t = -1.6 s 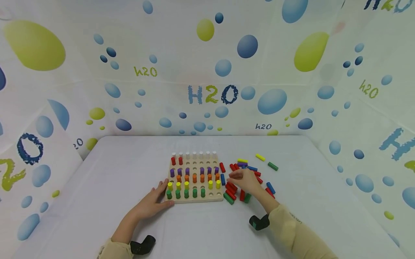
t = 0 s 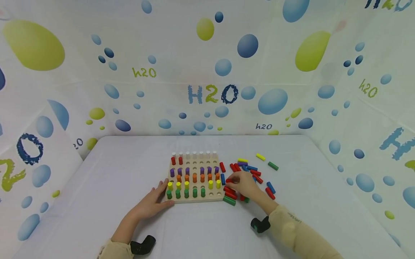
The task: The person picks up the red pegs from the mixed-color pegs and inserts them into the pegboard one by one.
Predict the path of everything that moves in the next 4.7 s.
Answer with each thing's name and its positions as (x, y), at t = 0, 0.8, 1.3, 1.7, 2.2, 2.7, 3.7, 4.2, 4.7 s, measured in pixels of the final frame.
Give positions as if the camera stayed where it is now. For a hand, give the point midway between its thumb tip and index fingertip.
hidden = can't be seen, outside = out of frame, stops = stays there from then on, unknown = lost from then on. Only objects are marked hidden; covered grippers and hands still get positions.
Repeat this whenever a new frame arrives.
red wooden peg: (230, 181) (235, 174) (229, 170) (223, 168) (218, 167) (207, 161) (195, 154) stops
right hand: (221, 182) (227, 176) (223, 172) (216, 170) (212, 168) (200, 162) (188, 155) stops

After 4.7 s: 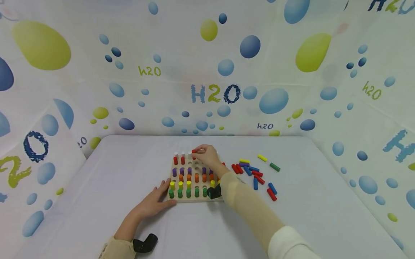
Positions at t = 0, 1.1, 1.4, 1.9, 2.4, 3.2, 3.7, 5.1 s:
red wooden peg: (195, 151) (191, 156) (191, 156) (190, 156) (190, 156) (191, 158) stops
right hand: (188, 153) (185, 158) (184, 158) (183, 159) (184, 159) (185, 158) (186, 155) (198, 161)

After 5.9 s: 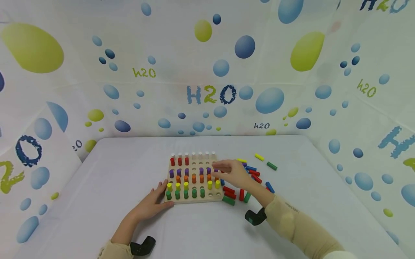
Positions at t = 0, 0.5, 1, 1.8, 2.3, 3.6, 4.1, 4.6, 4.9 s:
right hand: (207, 169) (215, 176) (219, 181) (221, 185) (221, 187) (220, 192) (220, 190) (223, 185) (225, 183)

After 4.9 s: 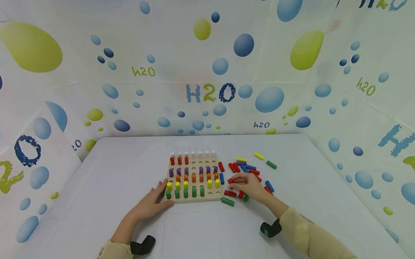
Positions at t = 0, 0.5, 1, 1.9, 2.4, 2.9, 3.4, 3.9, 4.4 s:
red wooden peg: (231, 181) (232, 178) (229, 174) (215, 168) (207, 166) (204, 164) (201, 161) (195, 156) (194, 153)
right hand: (225, 182) (227, 180) (222, 176) (208, 169) (200, 167) (197, 165) (194, 162) (188, 158) (188, 155)

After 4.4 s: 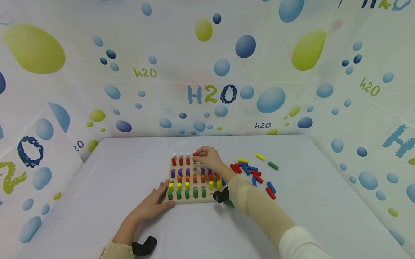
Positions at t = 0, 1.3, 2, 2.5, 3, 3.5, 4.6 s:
right hand: (189, 156) (190, 158) (189, 161) (188, 161) (189, 160) (190, 159) (207, 160)

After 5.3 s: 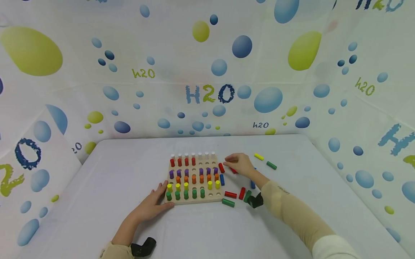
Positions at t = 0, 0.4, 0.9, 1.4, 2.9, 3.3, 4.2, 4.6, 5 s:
red wooden peg: (233, 170) (233, 170) (232, 168) (232, 166) (231, 165) (236, 163) (232, 160) (225, 158) (219, 156)
right hand: (219, 161) (223, 163) (225, 166) (224, 168) (223, 168) (229, 164) (225, 161) (219, 159) (211, 158)

